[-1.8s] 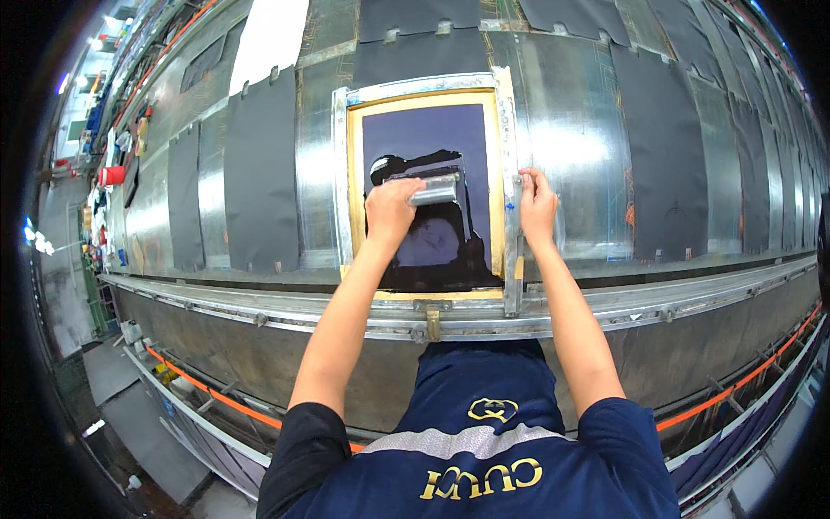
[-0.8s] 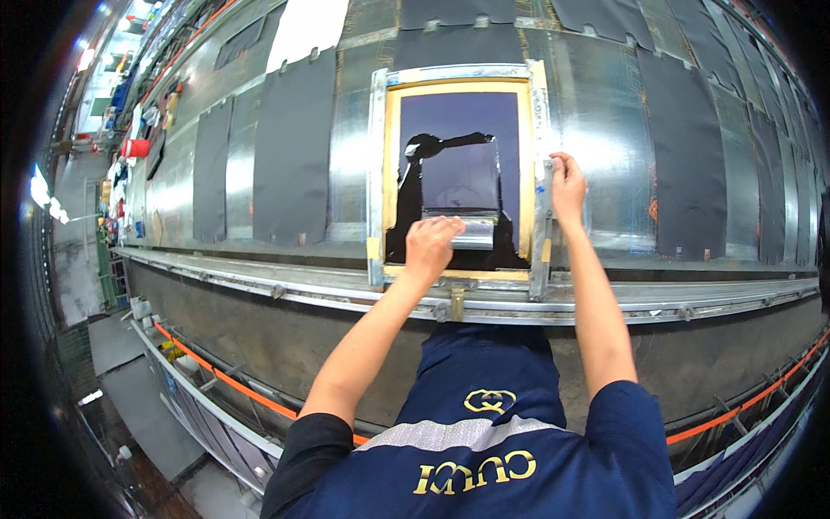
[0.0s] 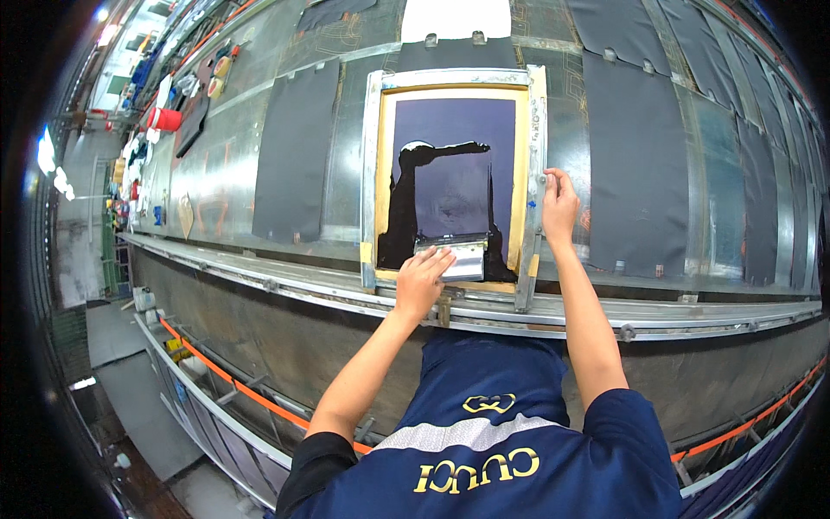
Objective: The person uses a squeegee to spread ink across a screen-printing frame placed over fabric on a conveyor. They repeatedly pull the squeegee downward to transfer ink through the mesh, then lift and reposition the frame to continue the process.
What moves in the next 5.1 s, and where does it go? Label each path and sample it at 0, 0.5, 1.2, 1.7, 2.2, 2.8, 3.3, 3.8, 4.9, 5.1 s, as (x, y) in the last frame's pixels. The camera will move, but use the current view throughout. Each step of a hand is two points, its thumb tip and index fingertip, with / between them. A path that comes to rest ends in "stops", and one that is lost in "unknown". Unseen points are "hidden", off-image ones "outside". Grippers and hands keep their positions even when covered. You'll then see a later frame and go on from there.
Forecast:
screen-printing frame with purple mesh: (453, 186) (452, 188) (452, 186) (452, 191) (390, 177) (291, 185) (298, 185) (299, 183) (292, 182) (282, 183)
metal-handled squeegee: (450, 258) (444, 227) (448, 205) (455, 217) (403, 245) (290, 245) (295, 183) (290, 221) (268, 218) (248, 206)
left hand: (440, 278)/(456, 256) (428, 239)/(443, 221) (429, 208)/(445, 195) (436, 219)/(451, 214) (385, 261)/(398, 240) (284, 261)/(288, 244) (283, 193)/(291, 180) (280, 219)/(288, 212) (262, 236)/(262, 230) (249, 217)/(247, 223)
right hand: (553, 175)/(550, 174) (547, 177)/(545, 176) (549, 178)/(546, 177) (549, 178)/(547, 176) (488, 152)/(488, 151) (350, 170)/(352, 168) (353, 170)/(356, 168) (355, 171)/(358, 169) (348, 169)/(351, 166) (343, 168)/(345, 164)

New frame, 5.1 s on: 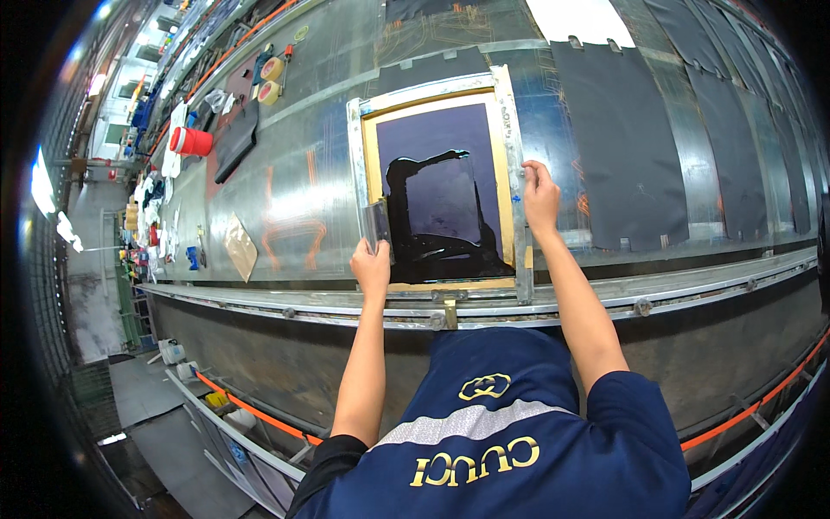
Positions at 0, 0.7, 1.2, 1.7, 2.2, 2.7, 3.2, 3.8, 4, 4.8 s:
screen-printing frame with purple mesh: (440, 189) (440, 186) (438, 189) (408, 175) (220, 317) (210, 389) (203, 410) (196, 379) (186, 374) (169, 360)
metal-handled squeegee: (376, 226) (432, 185) (432, 257) (346, 233) (216, 349) (218, 418) (216, 440) (196, 404) (186, 400) (170, 379)
left hand: (381, 240)/(375, 249) (427, 209)/(425, 183) (422, 273)/(416, 257) (326, 235)/(342, 228) (202, 349)/(220, 342) (207, 420)/(219, 417) (208, 441)/(218, 442) (189, 406)/(197, 404) (181, 401)/(187, 399) (165, 380)/(173, 381)
right hand: (529, 168)/(526, 165) (527, 166)/(524, 163) (527, 162)/(522, 160) (496, 135)/(495, 131) (253, 286)/(251, 278) (214, 368)/(214, 365) (199, 390)/(200, 389) (175, 345)/(176, 345) (152, 329)/(153, 328) (122, 357)/(121, 356)

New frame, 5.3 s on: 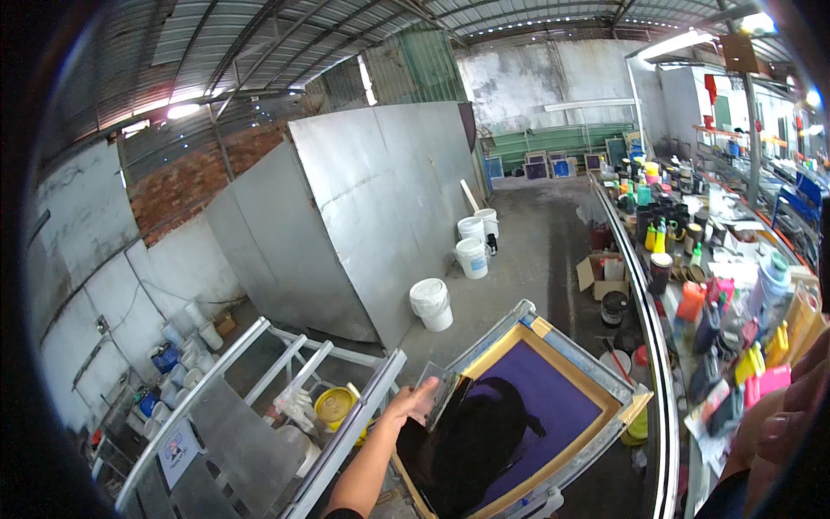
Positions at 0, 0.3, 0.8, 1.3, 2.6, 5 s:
screen-printing frame with purple mesh: (506, 426) (510, 373) (513, 302) (527, 247) (534, 198) (594, 153)
metal-handled squeegee: (436, 394) (445, 358) (463, 289) (487, 237) (508, 190) (583, 146)
left hand: (443, 375)/(441, 383) (452, 333)/(447, 346) (457, 271)/(455, 284) (484, 224)/(479, 236) (506, 180)/(505, 188) (582, 142)/(582, 148)
right hand: (740, 456)/(747, 407) (630, 202)/(628, 197) (612, 216)/(615, 222) (608, 182)/(608, 184) (551, 125)/(554, 121) (605, 116)/(607, 117)

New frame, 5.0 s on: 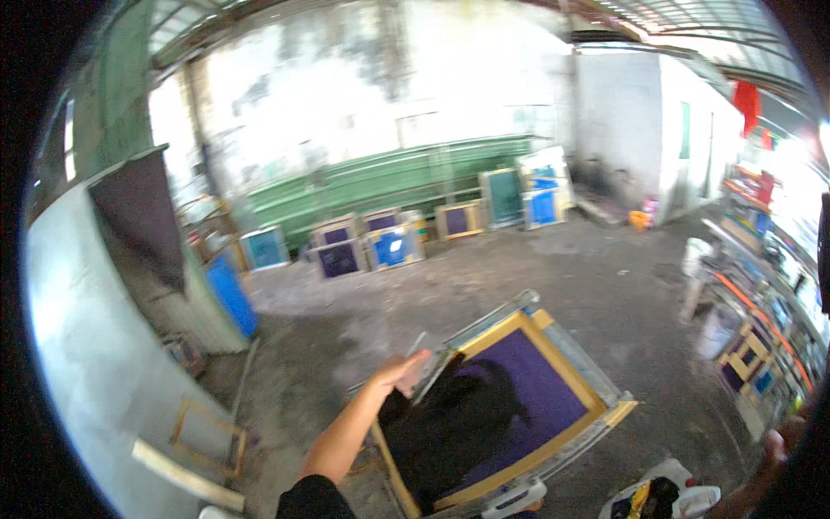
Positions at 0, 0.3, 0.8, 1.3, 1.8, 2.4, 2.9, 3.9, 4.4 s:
screen-printing frame with purple mesh: (486, 415) (560, 374) (631, 329) (699, 307) (763, 326) hidden hidden hidden hidden
metal-handled squeegee: (428, 368) (518, 328) (600, 283) (686, 262) (765, 285) hidden hidden hidden hidden
left hand: (424, 351)/(421, 370) (518, 310)/(512, 323) (605, 268)/(602, 278) (690, 251)/(688, 262) (770, 276)/(762, 284) unknown
right hand: (753, 408)/(767, 424) (772, 340)/(778, 363) (762, 282)/(765, 299) (690, 406)/(690, 415) (756, 372)/(749, 381) unknown

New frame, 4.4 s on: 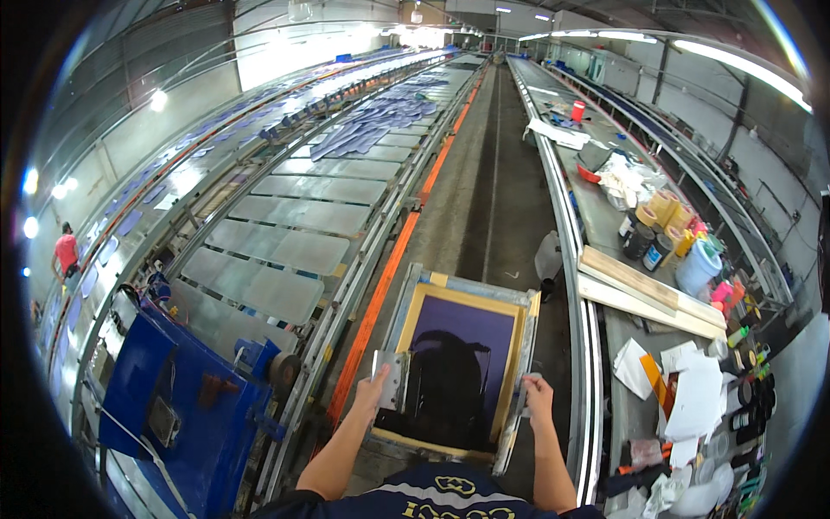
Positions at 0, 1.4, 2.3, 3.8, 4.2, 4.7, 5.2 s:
screen-printing frame with purple mesh: (450, 371) (488, 170) (487, 130) (493, 101) (498, 94) (498, 90) (511, 84)
metal-handled squeegee: (392, 381) (454, 175) (463, 132) (476, 101) (481, 96) (482, 92) (495, 85)
left hand: (386, 367)/(390, 379) (452, 166)/(451, 179) (462, 125)/(461, 135) (475, 96)/(474, 103) (481, 92)/(480, 98) (482, 88)/(482, 95) (495, 82)/(495, 87)
right hand: (526, 382)/(523, 379) (525, 177)/(524, 178) (515, 136)/(514, 137) (510, 105)/(509, 106) (513, 96)/(513, 96) (512, 90)/(515, 90) (522, 85)/(524, 85)

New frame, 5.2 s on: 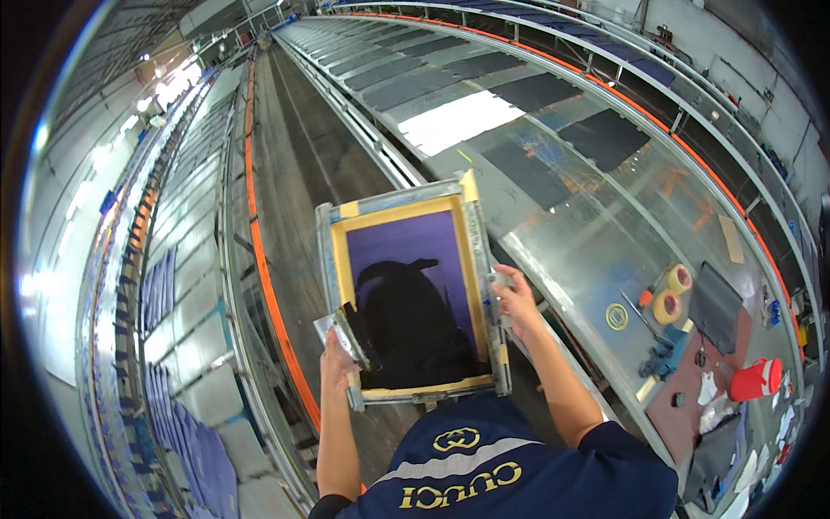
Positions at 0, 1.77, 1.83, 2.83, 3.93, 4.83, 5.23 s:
screen-printing frame with purple mesh: (411, 296) (518, 207) (521, 206) (524, 199) (493, 144) (473, 148) (451, 135)
metal-handled squeegee: (342, 340) (485, 222) (486, 222) (535, 191) (445, 174) (411, 161) (429, 159)
left hand: (329, 332)/(339, 331) (477, 218)/(485, 219) (478, 217)/(485, 219) (524, 185)/(533, 189) (431, 172)/(450, 170) (400, 159)/(417, 157) (412, 164)/(427, 158)
right hand: (491, 285)/(496, 268) (574, 239)/(575, 240) (573, 237)/(574, 239) (571, 234)/(573, 234) (529, 162)/(531, 165) (482, 150)/(496, 154) (498, 147)/(505, 148)

